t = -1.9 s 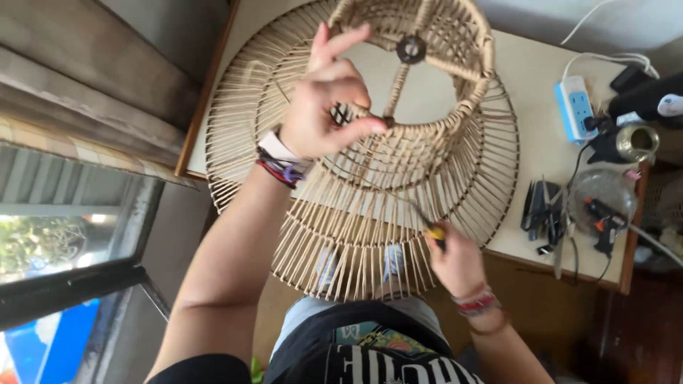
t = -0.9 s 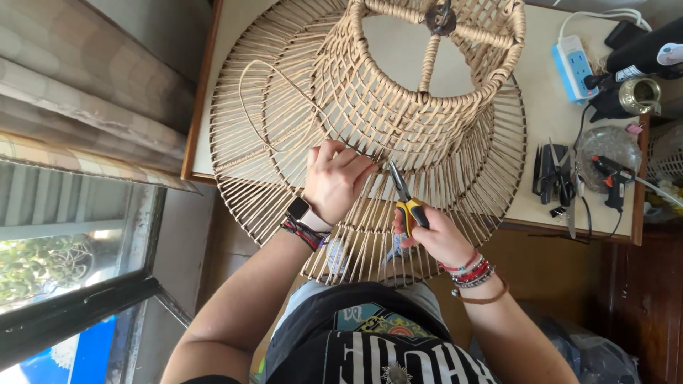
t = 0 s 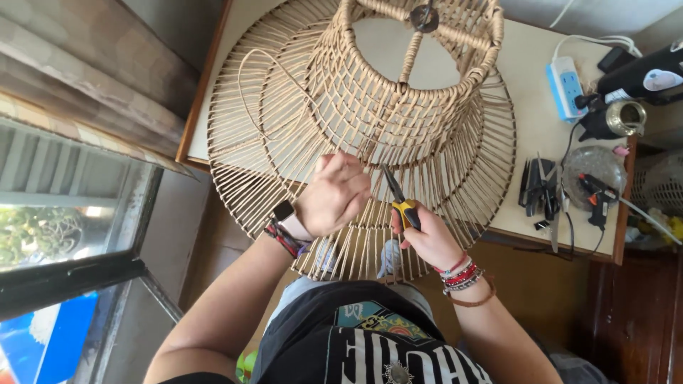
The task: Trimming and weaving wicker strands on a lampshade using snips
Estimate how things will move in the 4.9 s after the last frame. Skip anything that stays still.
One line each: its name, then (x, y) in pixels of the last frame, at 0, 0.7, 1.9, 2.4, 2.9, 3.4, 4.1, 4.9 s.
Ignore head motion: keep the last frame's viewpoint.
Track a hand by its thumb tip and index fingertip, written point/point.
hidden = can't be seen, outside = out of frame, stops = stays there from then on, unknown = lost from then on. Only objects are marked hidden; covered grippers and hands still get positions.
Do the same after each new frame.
yellow and black needle-nose pliers: (402, 204) (392, 193) (455, 212) (418, 192) (417, 186) (515, 208) (342, 187) (327, 176)
long loose wicker strand: (304, 96) (305, 94) (313, 109) (306, 99) (308, 96) (433, 166) (393, 171) (426, 165)
left hand: (373, 196)/(368, 195) (367, 157)/(360, 162) (418, 195)/(415, 191) (387, 168)/(380, 174) (391, 165)/(379, 173) (417, 142)/(415, 95) (351, 191)/(358, 169) (346, 179)/(356, 167)
right hand: (409, 232)/(393, 223) (401, 219)/(380, 210) (457, 228)/(455, 210) (433, 217)/(410, 204) (427, 208)/(416, 203) (509, 221)/(516, 208) (412, 182)/(424, 169) (464, 180)/(471, 189)

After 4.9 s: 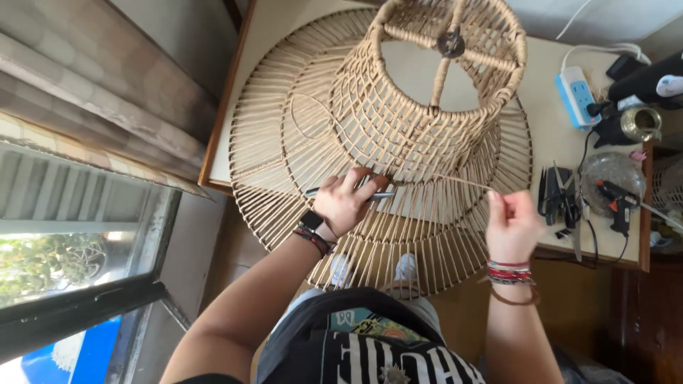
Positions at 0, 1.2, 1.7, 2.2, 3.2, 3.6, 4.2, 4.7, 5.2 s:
yellow and black needle-nose pliers: (352, 193) (339, 194) (345, 190) (320, 172) (327, 185) (356, 204) (420, 146) (411, 89) (330, 130)
long loose wicker strand: (448, 178) (447, 193) (441, 193) (440, 181) (431, 179) (431, 177) (460, 189) (441, 188) (429, 199)
left hand: (371, 195)/(381, 183) (358, 192)/(361, 165) (363, 184)/(361, 168) (335, 172)/(341, 155) (332, 171)/(344, 136) (359, 189)/(363, 155) (422, 136)/(450, 101) (445, 79)/(442, 69) (356, 118)/(347, 113)
right hand: (487, 192)/(495, 200) (448, 190)/(444, 186) (447, 193)/(454, 193) (449, 194)/(454, 191) (439, 173)/(448, 182) (434, 171)/(448, 188) (457, 188)/(476, 175) (443, 196)/(454, 196) (441, 214)/(441, 209)

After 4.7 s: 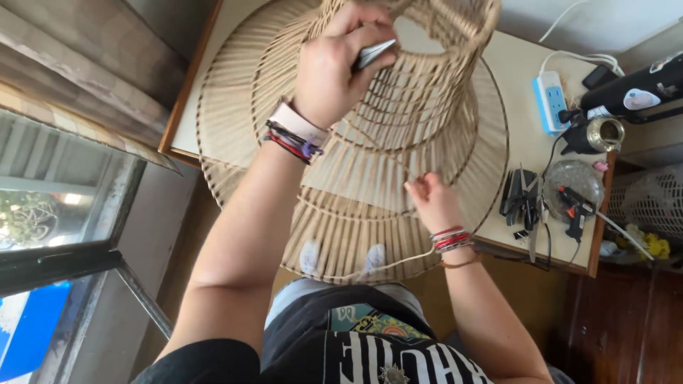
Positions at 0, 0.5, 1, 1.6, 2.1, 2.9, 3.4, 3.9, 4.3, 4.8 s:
yellow and black needle-nose pliers: (361, 60) (285, 100) (285, 197) (317, 227) (304, 199) (374, 210) (357, 197) (400, 216) (388, 204) (383, 188)
long loose wicker strand: (406, 176) (388, 184) (385, 197) (340, 208) (337, 184) (335, 154) (337, 141) (356, 160) (353, 155) (288, 163)
left hand: (396, 52)/(393, 42) (312, 90)/(303, 84) (315, 208)/(316, 196) (339, 228)/(338, 203) (327, 195)/(335, 201) (329, 147)/(328, 146) (342, 146)/(334, 146) (344, 158)/(343, 142) (356, 156)/(350, 158) (361, 152)/(351, 157)
right hand: (406, 184)/(418, 186) (397, 200)/(399, 195) (418, 216)/(424, 210) (348, 217)/(348, 214) (361, 210)/(370, 208) (365, 250)/(356, 234) (353, 231)/(340, 210) (395, 239)/(403, 217) (391, 235)/(378, 220) (388, 215)/(375, 201)

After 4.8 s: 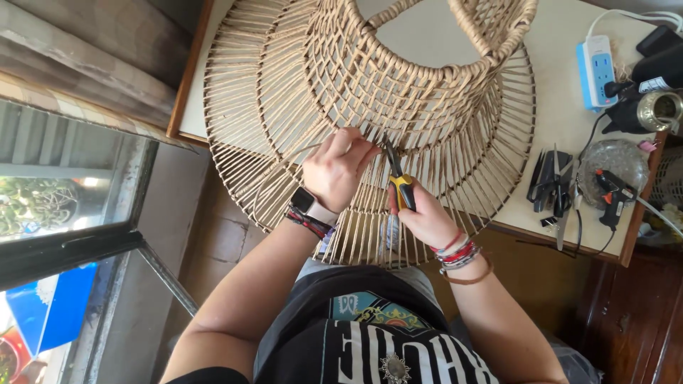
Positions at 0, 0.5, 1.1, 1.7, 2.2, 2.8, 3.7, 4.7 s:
woven wicker lampshade: (386, 94) (386, 94) (386, 94) (399, 92) (377, 91) stops
yellow and black needle-nose pliers: (400, 180) (446, 197) (443, 171) (501, 193) (434, 206) (385, 196) (406, 211) (414, 179)
long loose wicker strand: (297, 156) (307, 139) (312, 136) (330, 132) (358, 140) (273, 52) (285, 67) (274, 53)
left hand: (377, 145)/(366, 151) (414, 159)/(409, 156) (413, 147)/(408, 151) (504, 88)/(467, 75) (409, 74)/(392, 56) (339, 152)/(336, 150) (379, 167)/(376, 163) (399, 149)/(388, 99)
right hand: (406, 210)/(391, 195) (442, 222)/(441, 205) (456, 200)/(437, 186) (503, 217)/(492, 204) (443, 223)/(435, 223) (381, 228)/(374, 208) (404, 236)/(404, 223) (419, 200)/(418, 195)

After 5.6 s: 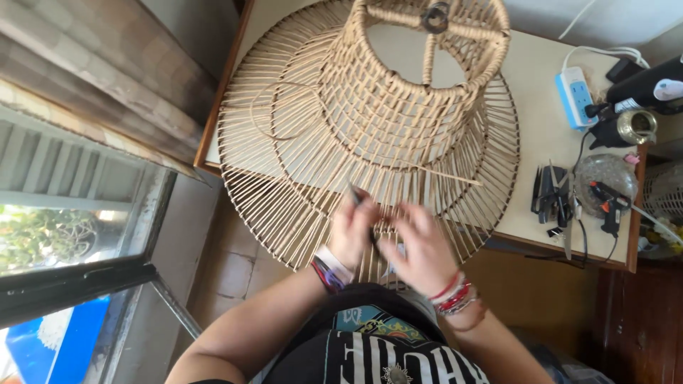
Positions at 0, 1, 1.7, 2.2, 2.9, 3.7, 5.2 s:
yellow and black needle-nose pliers: (365, 215) (260, 153) (333, 179) (330, 172) (319, 164) (309, 165) (326, 164)
long loose wicker strand: (368, 155) (385, 163) (412, 168) (431, 175) (411, 172) (409, 168) (416, 167)
left hand: (378, 207)/(383, 209) (269, 127)/(293, 128) (355, 180)/(353, 150) (364, 174)/(351, 152) (331, 165)/(333, 150) (312, 145)/(324, 120) (326, 139)/(335, 118)
right hand: (387, 237)/(391, 212) (401, 165)/(413, 174) (434, 183)/(428, 188) (443, 186)/(446, 188) (420, 173)/(427, 176) (423, 170)/(424, 174) (425, 164)/(438, 184)

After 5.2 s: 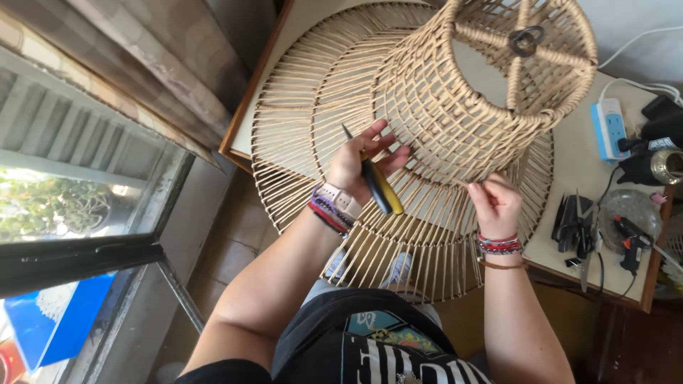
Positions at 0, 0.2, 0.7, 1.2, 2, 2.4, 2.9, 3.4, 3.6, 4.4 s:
yellow and black needle-nose pliers: (370, 171) (374, 168) (368, 143) (361, 138) (367, 114) (370, 109) (366, 105) (369, 101) (369, 102) (495, 130)
left hand: (376, 145)/(385, 124) (378, 149)/(386, 123) (377, 151)/(388, 119) (362, 146)/(379, 117) (383, 113)/(386, 99) (393, 113)/(383, 77) (388, 114)/(390, 76) (389, 109)/(391, 77) (387, 109)/(391, 78) (519, 137)/(519, 117)
right hand: (470, 182)/(479, 204) (475, 181)/(480, 205) (466, 183)/(487, 205) (461, 179)/(488, 205) (472, 183)/(495, 207) (471, 182)/(490, 207) (467, 185)/(490, 208) (464, 182)/(486, 206) (465, 181)/(484, 207) (484, 195)/(490, 196)

